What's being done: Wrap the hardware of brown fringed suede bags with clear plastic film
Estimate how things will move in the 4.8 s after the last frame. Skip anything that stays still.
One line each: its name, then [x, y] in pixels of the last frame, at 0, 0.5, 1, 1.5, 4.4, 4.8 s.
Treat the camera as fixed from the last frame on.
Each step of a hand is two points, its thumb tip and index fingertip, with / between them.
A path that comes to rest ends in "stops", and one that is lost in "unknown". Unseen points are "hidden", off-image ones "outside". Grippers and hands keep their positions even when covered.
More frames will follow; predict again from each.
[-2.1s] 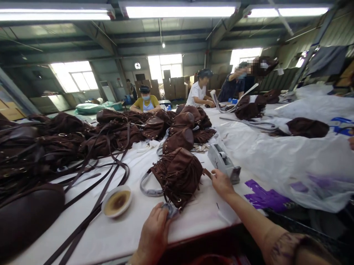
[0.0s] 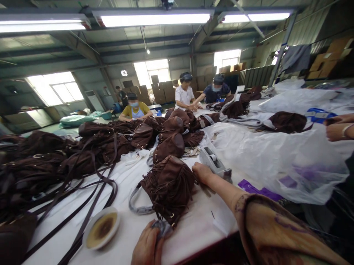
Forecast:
brown paper strip: [201, 172] [203, 173] [203, 189] [199, 179] hidden [229, 206]
right hand: [196, 173]/[195, 175] [213, 168]/[210, 164] [208, 195]/[208, 195] [202, 194]/[205, 193] unknown

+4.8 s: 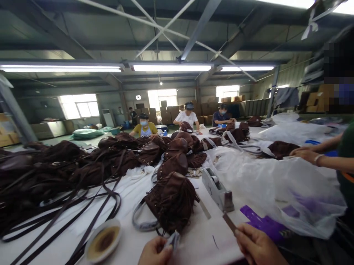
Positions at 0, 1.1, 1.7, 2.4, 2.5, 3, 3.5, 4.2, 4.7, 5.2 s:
coiled film-wrapped strap: hidden [177, 240] [178, 243] [175, 238] [176, 239] [178, 240] [174, 240] [172, 241] [172, 244] [171, 246]
brown paper strip: [230, 224] [184, 247] hidden hidden hidden hidden hidden [174, 240] [174, 242] hidden
right hand: [237, 231]/[245, 248] [182, 250]/outside [177, 253]/outside [174, 255]/[175, 253] [175, 256]/[175, 253] [179, 251]/[181, 254] [179, 240]/[177, 249] [175, 232]/[171, 228] [175, 231]/[172, 240] [174, 243]/[178, 246]

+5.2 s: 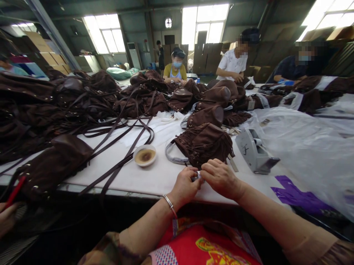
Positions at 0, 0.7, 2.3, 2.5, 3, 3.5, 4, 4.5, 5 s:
coiled film-wrapped strap: [197, 176] [198, 176] [201, 176] [200, 175] [200, 175] [201, 177] [202, 180] stops
left hand: [202, 179]/[201, 185] [202, 181]/[204, 180] [207, 180]/[203, 186] [205, 180]/[202, 186] [204, 179]/[201, 186] [204, 182]/[204, 185] [203, 188]/[206, 184] [203, 185]/[206, 183] [205, 183]/[207, 189]

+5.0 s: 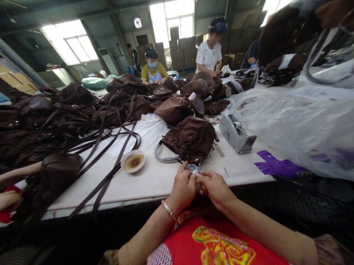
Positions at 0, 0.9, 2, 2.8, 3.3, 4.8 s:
coiled film-wrapped strap: [193, 171] [205, 178] hidden [229, 150] stops
long film-wrapped strap: [159, 158] [159, 158] [183, 180] [216, 201] [208, 207] [214, 192]
left hand: [193, 175]/[196, 179] [204, 185]/[204, 181] [175, 183]/[175, 184] [175, 179]/[172, 181] [181, 188]/[175, 186] [185, 166]/[189, 167]
right hand: [196, 174]/[199, 177] [202, 170]/[204, 179] [205, 153]/[202, 148] unknown

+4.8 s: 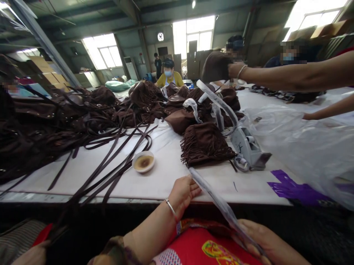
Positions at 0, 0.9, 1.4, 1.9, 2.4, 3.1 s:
long film-wrapped strap: [221, 205] [213, 200] [207, 205] [208, 200] [213, 203] [209, 192]
left hand: [193, 174]/[197, 175] [184, 163]/[184, 167] [183, 171]/[186, 161] [180, 162]/[183, 154] [187, 179]/[194, 175] [179, 167]/[183, 169]

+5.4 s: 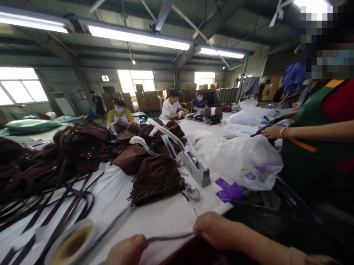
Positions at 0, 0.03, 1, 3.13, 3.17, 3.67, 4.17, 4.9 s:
long film-wrapped strap: [166, 238] [167, 238] [174, 225] hidden hidden hidden [170, 217] [169, 210]
left hand: [139, 243]/[138, 253] [139, 243]/[138, 253] [170, 231]/[168, 224] unknown
right hand: [202, 234]/[201, 242] [206, 232]/[204, 240] [183, 220]/[185, 223] [164, 215]/[162, 208] [164, 215]/[162, 208] unknown

